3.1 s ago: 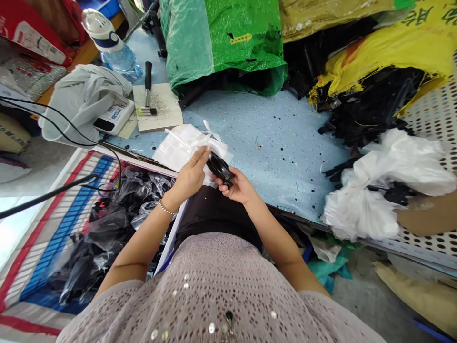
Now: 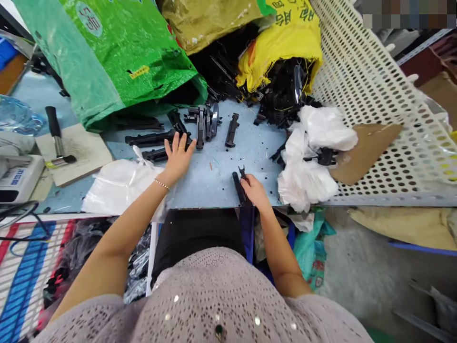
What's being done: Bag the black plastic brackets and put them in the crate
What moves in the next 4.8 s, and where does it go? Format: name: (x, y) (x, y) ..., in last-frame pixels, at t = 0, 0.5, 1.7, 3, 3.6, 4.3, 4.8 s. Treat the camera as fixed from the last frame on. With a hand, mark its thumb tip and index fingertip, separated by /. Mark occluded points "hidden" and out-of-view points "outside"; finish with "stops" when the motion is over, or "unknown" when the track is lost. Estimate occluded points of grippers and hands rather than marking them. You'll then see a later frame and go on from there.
black plastic bracket: (214, 120) (214, 120) (214, 120) (214, 120) (214, 120) (186, 167) (182, 184)
black plastic bracket: (201, 127) (201, 127) (201, 127) (194, 156) (191, 178) (206, 199) (206, 199)
black plastic bracket: (232, 131) (232, 131) (202, 164) (194, 198) stops
black plastic bracket: (240, 186) (208, 197) (234, 180) stops
left hand: (191, 159)/(198, 145) (208, 198)/(212, 188) (206, 160)/(202, 150) (198, 155)/(197, 151) (192, 166)/(201, 169) (177, 156)/(192, 158) (187, 167)/(192, 174)
right hand: (237, 182)/(239, 184) (217, 189)/(217, 181) (213, 169)/(211, 167) (203, 170)/(211, 166) (197, 194)/(204, 195) (198, 166)/(201, 182) (190, 192)/(198, 196)

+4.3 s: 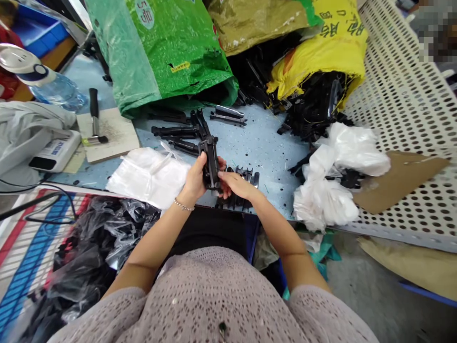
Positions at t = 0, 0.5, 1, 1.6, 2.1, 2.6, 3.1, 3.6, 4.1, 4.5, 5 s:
black plastic bracket: (183, 147) (183, 147) (185, 147) (206, 180) (196, 173) (184, 180) (185, 178) (176, 205) (171, 217) (170, 214) (182, 188)
black plastic bracket: (210, 163) (206, 179) (205, 182) stops
left hand: (205, 152)/(216, 155) (213, 164)/(214, 171) unknown
right hand: (221, 164)/(221, 181) (212, 189)/(216, 194) (199, 148)/(200, 146) (214, 156)/(217, 165) (209, 173)/(215, 183) (200, 172)/(198, 164) (188, 202)/(190, 191) (187, 195)/(198, 197) (178, 203)/(198, 197) (180, 203)/(196, 192) (183, 214)/(187, 201)

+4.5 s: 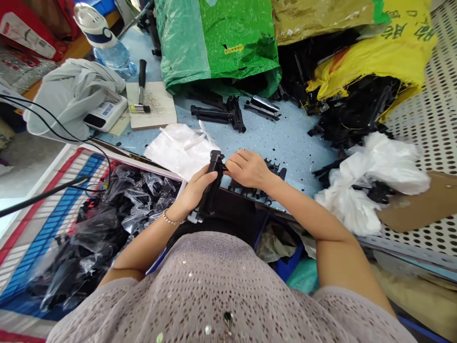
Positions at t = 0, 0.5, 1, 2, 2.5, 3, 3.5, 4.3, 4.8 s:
black plastic bracket: (211, 184) (219, 164) (221, 161) (215, 161) (218, 181) (178, 189) hidden hidden hidden
black plastic bracket: (241, 165) (241, 165) (241, 165) (241, 165) (241, 165) (241, 165) (241, 165) (214, 152) (208, 153)
small clear plastic bag: hidden hidden (195, 159) (194, 162) (203, 162) (182, 188) hidden hidden hidden
left hand: (217, 171)/(223, 167) (211, 165)/(212, 154) (203, 161)/(203, 165) (186, 161)/(195, 161) (193, 174)/(204, 154) (181, 223)/(194, 212) (134, 180)/(122, 186) (200, 160)/(194, 158) (190, 159)/(185, 156)
right hand: (219, 177)/(230, 172) (215, 189)/(217, 180) (221, 178)/(215, 175) (217, 175)/(212, 175) (229, 182)/(211, 191) (207, 217)/(195, 199) (253, 165)/(240, 160) (218, 162)/(210, 160) (214, 166)/(211, 163)

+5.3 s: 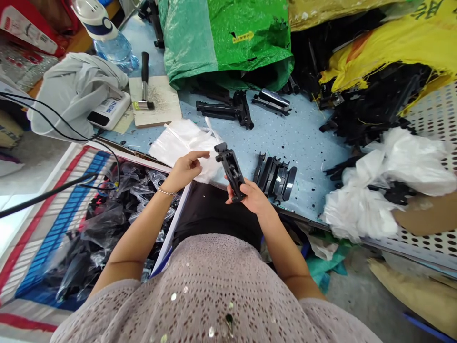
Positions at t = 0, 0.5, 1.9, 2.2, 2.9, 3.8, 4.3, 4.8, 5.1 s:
black plastic bracket: (231, 172) (231, 181) (157, 200) hidden hidden hidden hidden hidden hidden
black plastic bracket: (263, 171) (263, 171) (263, 171) (263, 171) (263, 171) (263, 171) (251, 167) (239, 187) (238, 187)
small clear plastic bag: (209, 165) (222, 168) (160, 199) hidden hidden hidden hidden hidden hidden
small clear plastic bag: hidden hidden hidden (226, 163) (223, 181) (231, 181) (217, 185) (216, 178) (219, 168)
left hand: (200, 168)/(209, 154) (198, 170)/(210, 158) (152, 206)/(156, 198) (150, 184)/(143, 186) (215, 165)/(212, 168) (218, 177)/(215, 177) (212, 180)/(220, 171) (211, 180)/(218, 166) (212, 177)/(220, 154)
right hand: (238, 187)/(230, 188) (237, 181)/(233, 190) (225, 168)/(223, 166) (227, 150)/(231, 150) (227, 169)/(229, 172) (247, 171)/(247, 176) (264, 170)/(264, 165) (255, 193)/(245, 199) (243, 200)/(247, 203)

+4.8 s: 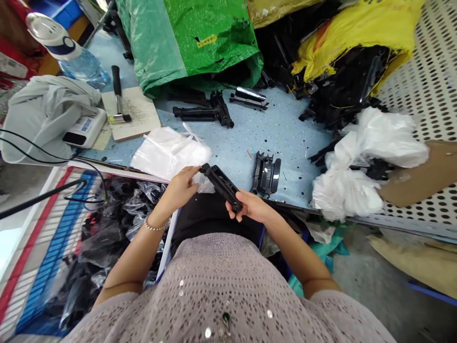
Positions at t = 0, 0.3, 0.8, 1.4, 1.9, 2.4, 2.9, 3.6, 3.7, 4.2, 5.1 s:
black plastic bracket: (222, 187) (222, 187) (206, 171) hidden hidden hidden hidden hidden hidden hidden hidden
black plastic bracket: (261, 172) (261, 172) (261, 172) (257, 171) (232, 166) (201, 151) (201, 181) (134, 207) hidden hidden hidden
black plastic bracket: (274, 175) (274, 175) (274, 175) (274, 175) (274, 175) (274, 175) (274, 175) (274, 175) (274, 175) (238, 171) (191, 179)
small clear plastic bag: (202, 181) (202, 171) (206, 170) hidden hidden hidden hidden hidden hidden hidden hidden
small clear plastic bag: hidden hidden hidden hidden (191, 159) (186, 166) (191, 172) (137, 207) hidden hidden hidden
small clear plastic bag: hidden hidden hidden hidden hidden hidden hidden hidden hidden (192, 155) (191, 169)
left hand: (196, 184)/(202, 168) (197, 181)/(201, 157) (207, 206)/(219, 189) (138, 202)/(126, 206) (198, 163)/(198, 166) (184, 160)/(183, 162) (179, 170)/(183, 151) (138, 212)/(142, 206) (129, 207)/(130, 205) (202, 166)/(200, 166) (183, 169)/(188, 155)
right hand: (238, 191)/(231, 198) (229, 199)/(235, 201) (205, 209)/(200, 190) (258, 181)/(263, 176) (235, 178)/(233, 173) (201, 163)/(202, 163) (211, 190)/(206, 190) (274, 174)/(261, 162) (284, 173)/(267, 162) (248, 181)/(249, 171) (215, 196)/(209, 185)

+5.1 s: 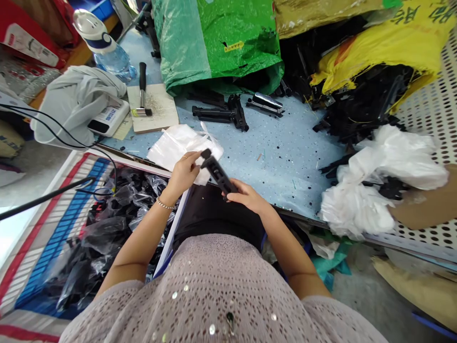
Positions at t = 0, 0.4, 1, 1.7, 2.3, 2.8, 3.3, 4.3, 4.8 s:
black plastic bracket: (218, 173) (226, 175) (133, 205) hidden hidden hidden hidden hidden hidden
black plastic bracket: (214, 114) (214, 114) (214, 114) (214, 114) (242, 168) (253, 171) (268, 161) stops
black plastic bracket: (239, 112) (239, 112) (239, 112) (239, 112) (239, 112) (239, 112) (229, 142) (230, 155) (235, 164)
small clear plastic bag: (204, 167) (220, 164) (140, 204) hidden hidden hidden hidden hidden hidden
left hand: (197, 166)/(202, 153) (214, 192)/(232, 178) (141, 208)/(142, 199) (215, 167)/(213, 157) (246, 162)/(246, 149) (250, 166)/(248, 161) (231, 127)/(233, 134) (236, 142)/(239, 143) unknown
right hand: (226, 195)/(221, 185) (229, 176)/(220, 181) (208, 204)/(202, 196) (225, 116)/(223, 114) (256, 153)/(252, 162) (248, 129)/(247, 134) (248, 141)/(242, 151) (241, 168)/(239, 178) (243, 174)/(243, 184)

